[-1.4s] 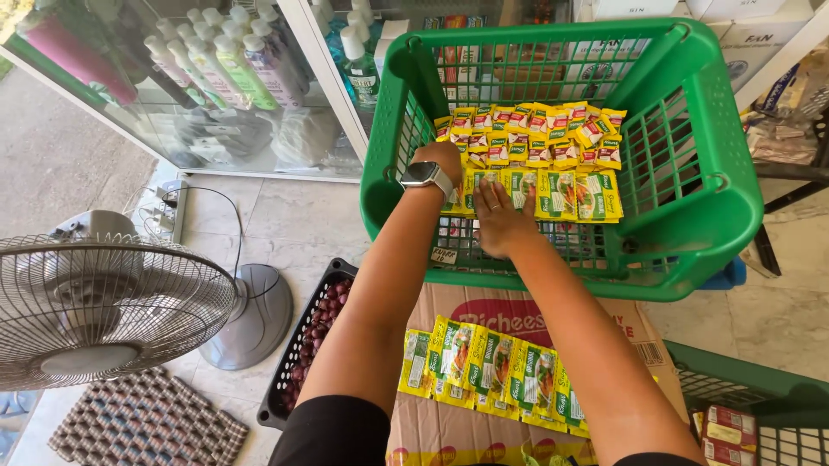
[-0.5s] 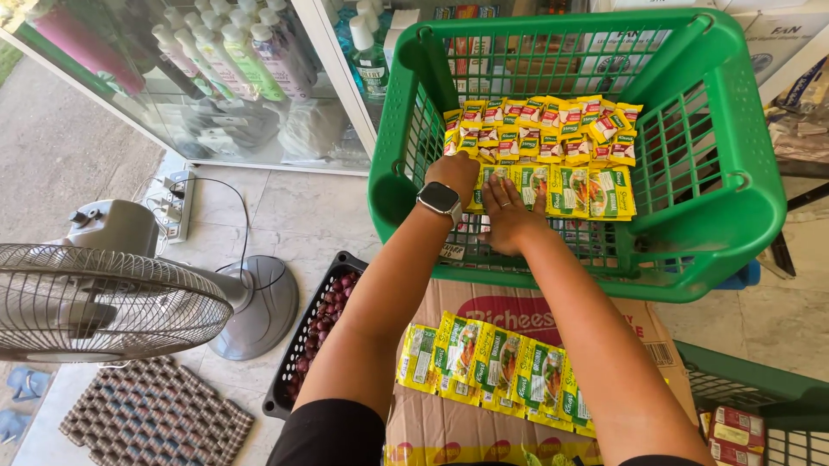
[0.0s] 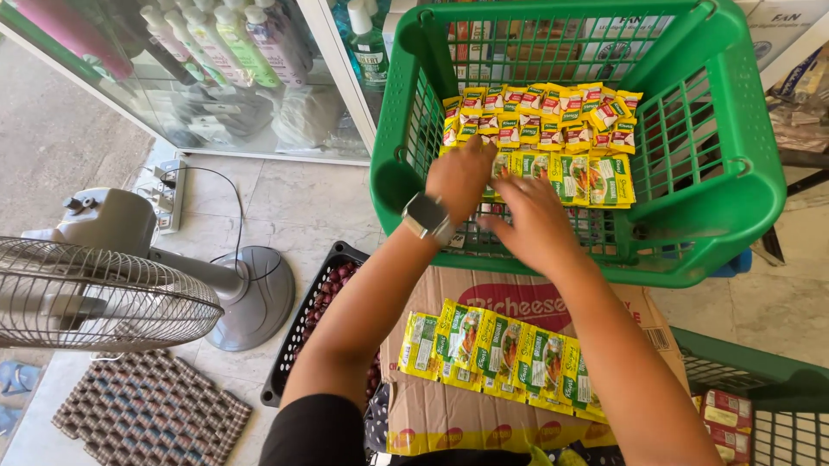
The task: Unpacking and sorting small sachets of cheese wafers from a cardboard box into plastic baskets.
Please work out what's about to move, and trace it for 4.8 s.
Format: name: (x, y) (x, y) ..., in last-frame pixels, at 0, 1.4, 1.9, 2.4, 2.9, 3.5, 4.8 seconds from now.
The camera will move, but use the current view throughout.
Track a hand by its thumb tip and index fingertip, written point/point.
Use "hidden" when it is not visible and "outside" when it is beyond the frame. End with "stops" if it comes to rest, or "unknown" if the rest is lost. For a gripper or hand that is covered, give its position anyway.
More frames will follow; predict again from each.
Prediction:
left hand: (480, 176)/(484, 160) (489, 351)/(490, 321) (483, 357)/(487, 337) (487, 352)/(481, 338) (476, 372)/(474, 340) (479, 363)/(465, 344) (438, 302)/(410, 296)
right hand: (481, 221)/(493, 184) (504, 330)/(505, 337) (500, 362)/(518, 352) (499, 361)/(504, 354) (488, 369)/(503, 350) (497, 370)/(499, 359) (449, 317)/(455, 306)

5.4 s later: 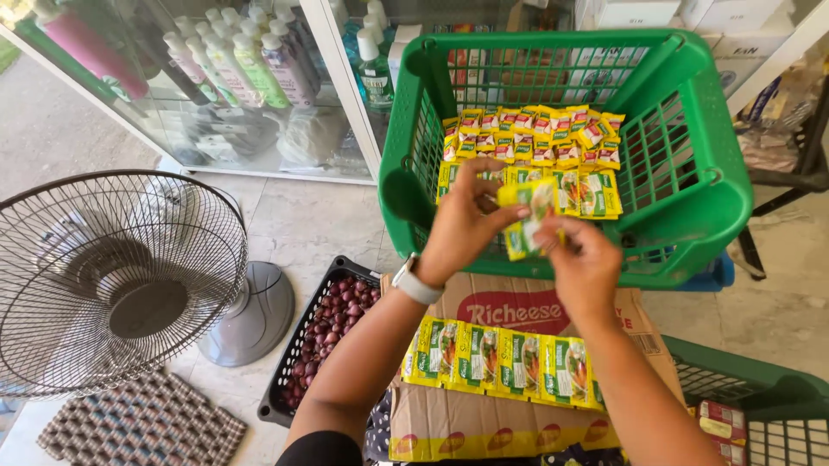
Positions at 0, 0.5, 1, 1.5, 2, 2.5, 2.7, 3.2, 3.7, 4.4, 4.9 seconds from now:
strip of yellow Knorr sachets: (508, 362) (508, 362) (508, 362) (508, 362) (508, 362) (498, 356) (501, 363) (493, 372) (498, 377) (502, 395) (510, 404)
yellow Knorr sachet: (530, 217) (520, 189) (526, 190) (526, 192) (526, 194) (507, 186) stops
left hand: (523, 209)/(500, 182) (519, 186)/(512, 170) (520, 195)/(517, 175) (514, 189)/(519, 186) (518, 190)/(518, 187) (444, 354)/(449, 325) (430, 355)/(428, 321) (438, 353)/(440, 348) (453, 373)/(454, 361) (465, 403)/(474, 364) (458, 402)/(450, 381)
right hand: (541, 234)/(545, 224) (543, 225)/(546, 188) (536, 231)/(546, 190) (539, 230)/(544, 190) (538, 226)/(545, 188) (485, 348)/(487, 328) (457, 353)/(459, 319) (462, 358)/(470, 354) (471, 380)/(490, 375) (480, 394)/(485, 379) (479, 410)/(511, 379)

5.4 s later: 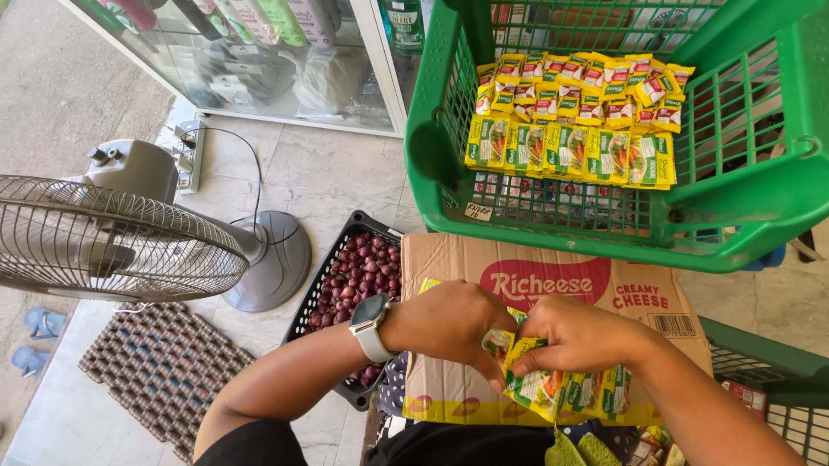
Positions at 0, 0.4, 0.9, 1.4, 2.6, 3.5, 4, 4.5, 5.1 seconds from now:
strip of yellow Knorr sachets: (551, 382) (553, 380) (570, 383) (562, 385) (528, 348) (528, 348) (528, 348) (528, 348) (520, 354)
yellow Knorr sachet: hidden hidden (492, 345) (474, 356) (536, 251) (532, 142) (535, 146) (532, 150) (519, 148)
left hand: (507, 389)/(514, 346) (494, 370)/(509, 343) (507, 370)/(497, 350) (479, 380)/(470, 343) (509, 252)/(495, 220) (521, 139)/(517, 126) (534, 145)/(527, 131) (544, 153)/(538, 143) (475, 322)/(463, 310)
right hand: (520, 377)/(532, 365) (520, 375)/(536, 358) (533, 373)/(520, 365) (528, 378)/(531, 361) (542, 277)/(547, 264) (551, 198)/(555, 154) (560, 199)/(555, 155) (550, 197)/(561, 141) (495, 324)/(494, 295)

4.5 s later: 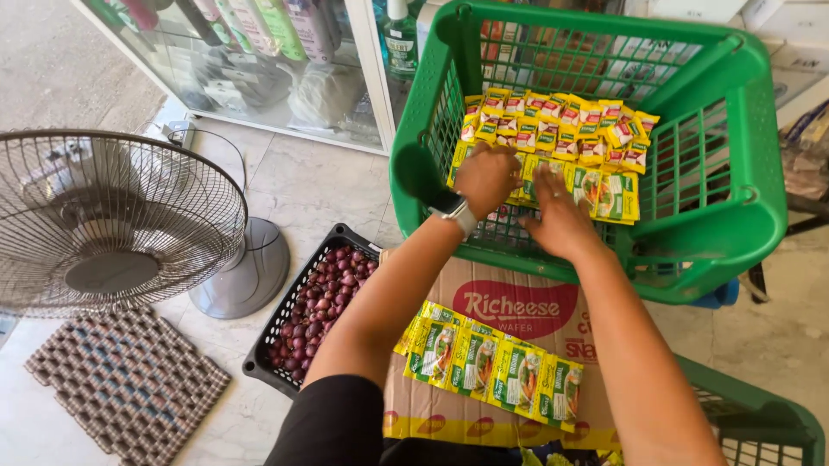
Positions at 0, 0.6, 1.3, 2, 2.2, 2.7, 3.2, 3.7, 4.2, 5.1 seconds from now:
strip of yellow Knorr sachets: (494, 369) (484, 373) (491, 388) (493, 399) (492, 401) (493, 404) (501, 409) (502, 410) (506, 406) (516, 400)
left hand: (521, 181)/(516, 171) (442, 337)/(431, 324) (470, 350)/(465, 341) (475, 368)/(469, 358) (476, 371)/(469, 363) (474, 368)/(470, 357) (466, 400)/(467, 374) (473, 406)/(473, 382) (477, 395)/(465, 374) (468, 385)/(460, 365)
right hand: (524, 223)/(538, 171) (461, 340)/(462, 312) (480, 350)/(485, 355) (490, 368)/(493, 373) (491, 371)/(492, 373) (488, 385)/(492, 381) (481, 402)/(491, 383) (481, 412)/(508, 391) (483, 396)/(512, 385) (497, 395)/(506, 384)

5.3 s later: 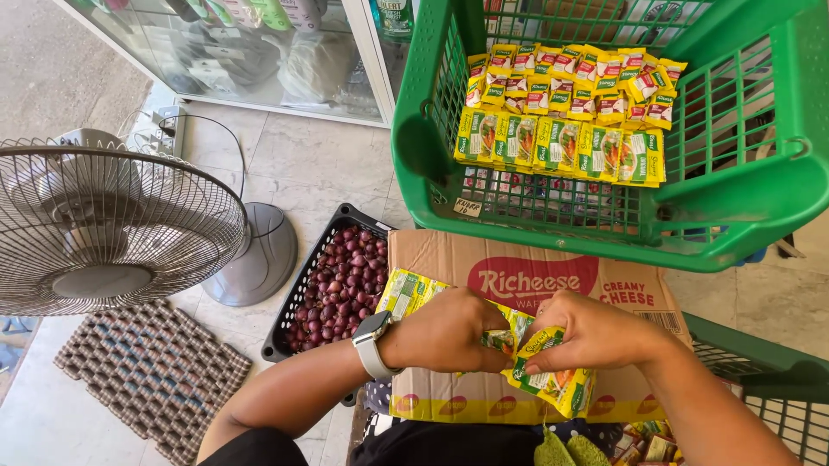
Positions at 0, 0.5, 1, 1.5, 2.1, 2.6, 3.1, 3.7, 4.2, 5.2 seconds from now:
strip of yellow Knorr sachets: (549, 371) (518, 356) (524, 356) (524, 356) (524, 356) (524, 356) (524, 356) (524, 356) (511, 363) (530, 379)
yellow Knorr sachet: (496, 343) (470, 297) (514, 285) (662, 116) (628, 155) (635, 156) (643, 157) (636, 163) stops
left hand: (505, 366)/(479, 342) (479, 316)/(478, 286) (516, 287)/(500, 264) (648, 123)/(647, 101) (629, 148)/(626, 131) (625, 145)/(623, 138) (598, 183)/(600, 155) (619, 186)/(630, 155) (491, 340)/(480, 304) (529, 363)/(517, 349)
right hand: (532, 372)/(536, 368) (487, 350)/(489, 315) (531, 310)/(540, 306) (698, 180)/(698, 162) (626, 217)/(628, 210) (608, 216)/(619, 195) (629, 210)/(631, 163) (674, 207)/(666, 159) (511, 331)/(515, 300) (542, 349)/(545, 355)

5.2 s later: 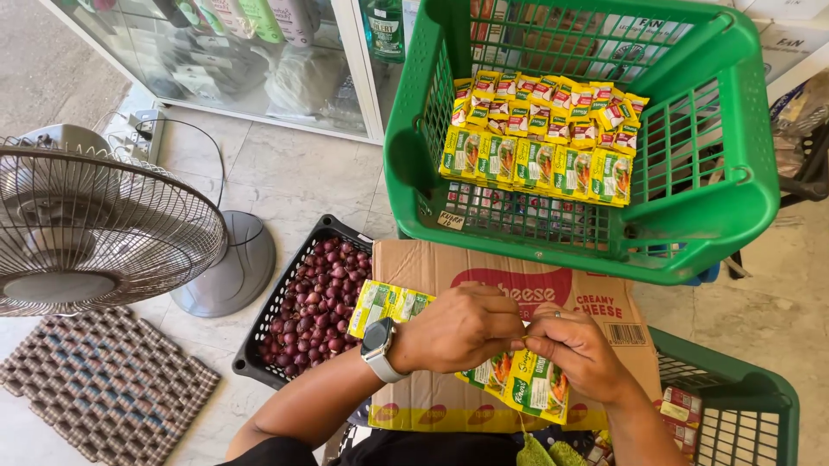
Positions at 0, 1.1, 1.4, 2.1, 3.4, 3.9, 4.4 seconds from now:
strip of yellow Knorr sachets: (516, 375) (543, 376) (544, 377) (544, 363) (553, 367) (529, 369) (514, 359)
yellow Knorr sachet: hidden hidden hidden hidden (516, 343) (479, 295) (493, 277)
left hand: (518, 353)/(507, 340) (534, 372)/(531, 352) (534, 375)/(528, 355) (518, 371)/(515, 337) (517, 369)/(516, 339) (492, 317)/(490, 291) (500, 281)/(487, 255)
right hand: (528, 345)/(530, 351) (545, 380)/(580, 362) (540, 381)/(580, 357) (536, 377)/(544, 354) (543, 374)/(531, 362) (511, 367)/(515, 350) (512, 304)/(531, 307)

